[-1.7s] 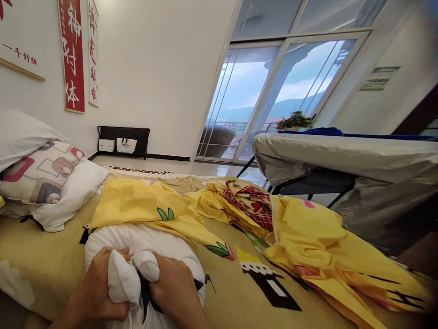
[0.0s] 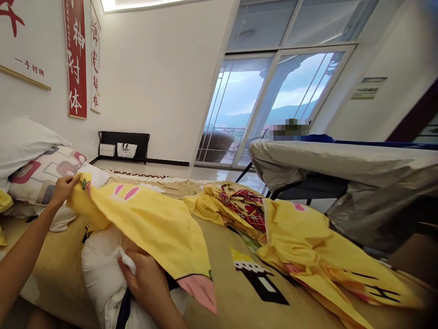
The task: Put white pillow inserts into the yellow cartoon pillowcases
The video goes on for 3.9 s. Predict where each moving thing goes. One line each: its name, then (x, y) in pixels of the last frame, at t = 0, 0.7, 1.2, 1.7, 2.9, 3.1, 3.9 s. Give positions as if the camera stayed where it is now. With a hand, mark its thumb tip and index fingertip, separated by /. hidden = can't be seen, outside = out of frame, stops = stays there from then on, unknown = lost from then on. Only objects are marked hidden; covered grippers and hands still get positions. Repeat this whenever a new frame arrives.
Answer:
white pillow insert: (120, 274) (115, 287) (132, 274) (140, 290) (124, 263) (117, 260) (138, 261)
yellow rabbit cartoon pillowcase: (147, 224) (152, 219) (139, 217) (140, 209) (147, 218) (157, 221) (151, 211)
left hand: (80, 176)/(76, 185) (169, 273)/(163, 252) (185, 198)/(182, 204) (224, 226)/(229, 228) (116, 180)/(118, 177) (151, 220)/(163, 204) (115, 224)/(118, 220)
right hand: (122, 256)/(126, 269) (119, 267)/(116, 251) (112, 268)/(113, 271) (114, 254)/(112, 251) (120, 254)/(123, 264) (118, 258)/(119, 266) (122, 255)/(124, 263)

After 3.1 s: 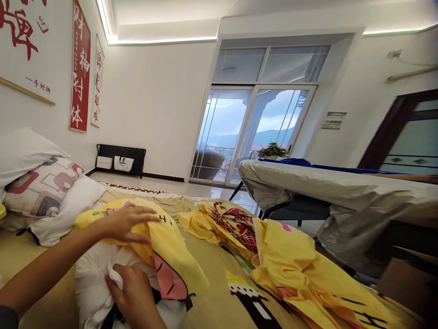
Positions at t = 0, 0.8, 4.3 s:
white pillow insert: (109, 279) (131, 280) (112, 274)
yellow rabbit cartoon pillowcase: (151, 238) (145, 227) (142, 233)
left hand: (145, 236)/(157, 220) (109, 239)/(112, 235) (123, 294)/(130, 281)
right hand: (111, 277)/(112, 286) (115, 273)/(117, 282) (168, 278)/(155, 249)

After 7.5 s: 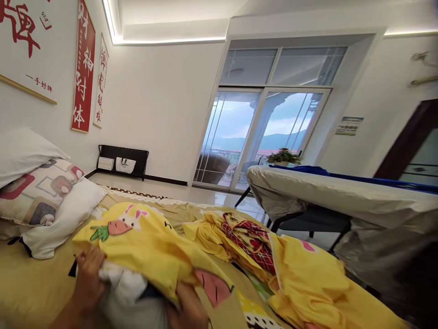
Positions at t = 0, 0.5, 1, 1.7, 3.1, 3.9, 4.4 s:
white pillow insert: (130, 292) (165, 245) (142, 244) (165, 252) (163, 240) (160, 223) (150, 225)
yellow rabbit cartoon pillowcase: (151, 249) (189, 178) (193, 199) (182, 194) (170, 191) (160, 164) (157, 167)
left hand: (102, 268)/(107, 262) (128, 202)/(117, 198) (130, 205)/(127, 206) (129, 228)/(132, 214) (118, 210)/(114, 213) (107, 182)/(111, 183) (147, 182)/(137, 174)

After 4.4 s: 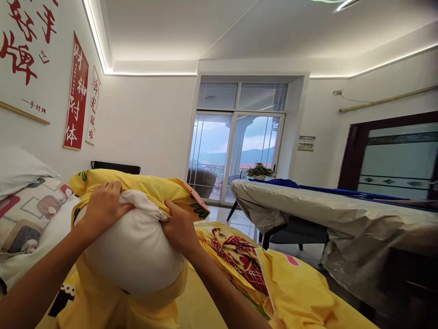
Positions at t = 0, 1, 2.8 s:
white pillow insert: (133, 247) (137, 242) (136, 211)
yellow rabbit cartoon pillowcase: (140, 187) (146, 186) (132, 268)
left hand: (131, 202)/(121, 194) (126, 186)/(129, 189) (106, 180)/(102, 186)
right hand: (164, 217)/(166, 217) (168, 206)/(163, 206) (177, 188)/(169, 181)

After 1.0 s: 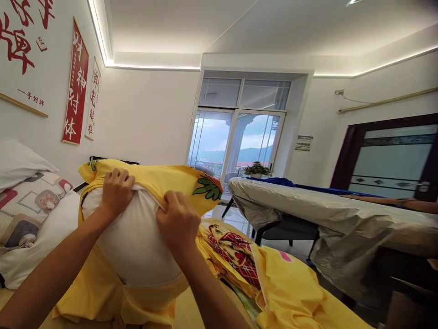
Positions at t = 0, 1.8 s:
white pillow insert: (137, 239) (136, 208)
yellow rabbit cartoon pillowcase: (147, 183) (131, 264)
left hand: (126, 183)/(129, 185) (106, 176)/(101, 183)
right hand: (169, 203)/(164, 203) (179, 185)/(171, 178)

